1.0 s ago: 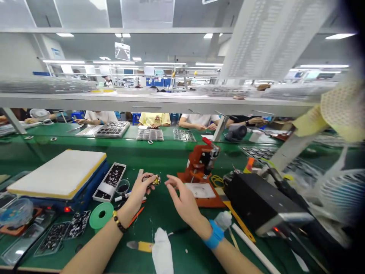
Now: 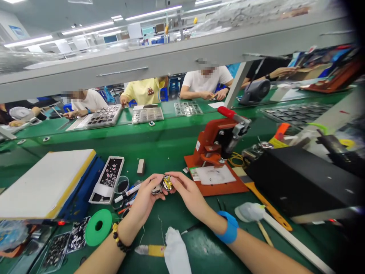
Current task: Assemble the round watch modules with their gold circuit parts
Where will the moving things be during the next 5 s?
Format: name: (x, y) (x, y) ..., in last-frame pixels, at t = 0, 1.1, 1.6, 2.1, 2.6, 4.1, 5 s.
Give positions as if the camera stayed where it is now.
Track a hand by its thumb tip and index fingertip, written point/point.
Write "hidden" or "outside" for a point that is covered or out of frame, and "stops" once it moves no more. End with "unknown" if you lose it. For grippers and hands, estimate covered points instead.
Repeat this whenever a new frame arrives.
left hand: (163, 176)/(166, 179) (166, 178)/(165, 178) (169, 179)/(164, 179) (166, 176)/(163, 181) (167, 177)/(162, 184) (167, 178)/(163, 182) (170, 184)/(163, 186)
right hand: (170, 178)/(164, 176) (169, 180)/(169, 182) (173, 175)/(167, 178) (170, 178)/(164, 179) (169, 178)/(165, 181) (171, 180)/(167, 180) (175, 185)/(177, 189)

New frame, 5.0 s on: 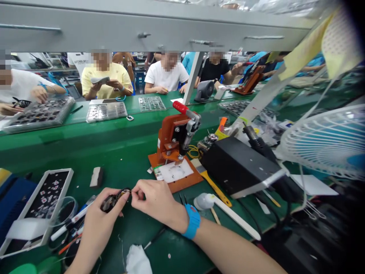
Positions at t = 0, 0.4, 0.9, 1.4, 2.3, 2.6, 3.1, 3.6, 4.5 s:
left hand: (129, 194)/(123, 196) (128, 191)/(123, 192) (126, 190)/(122, 191) (124, 187)/(119, 190) (126, 188)/(122, 191) (127, 190)/(122, 192) (128, 191)/(123, 194) (126, 189)/(121, 191) (128, 194)/(124, 195)
right hand: (137, 192)/(138, 196) (137, 194)/(138, 196) (136, 194)/(137, 196) (136, 196)/(137, 198) (129, 189)/(126, 191) (130, 189)/(129, 193) (129, 188)/(132, 195) (131, 188)/(128, 190) (138, 193)/(139, 196)

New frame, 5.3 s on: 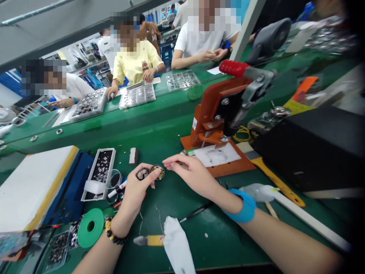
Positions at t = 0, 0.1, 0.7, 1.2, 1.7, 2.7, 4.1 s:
left hand: (161, 169)/(156, 171) (161, 169)/(156, 171) (160, 167)/(156, 172) (159, 168)/(157, 171) (160, 170)/(157, 172) (162, 174)/(158, 176) (165, 176)/(161, 176)
right hand: (171, 163)/(163, 163) (169, 162)/(162, 163) (165, 163)/(160, 172) (164, 169)/(157, 171) (164, 171)/(158, 172) (162, 169)/(167, 177) (161, 170)/(171, 178)

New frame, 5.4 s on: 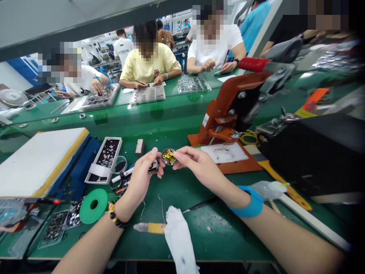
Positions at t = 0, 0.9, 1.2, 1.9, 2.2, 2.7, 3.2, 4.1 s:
left hand: (157, 148)/(164, 158) (153, 148)/(164, 158) (154, 148)/(165, 158) (164, 154)/(167, 162) (167, 157)/(168, 161) stops
right hand: (172, 153)/(172, 159) (175, 151)/(173, 155) (175, 151)/(173, 156) (175, 151)/(172, 157) (175, 151)/(171, 156) (176, 150)/(173, 155) (172, 158)/(174, 162) (166, 166)/(170, 167)

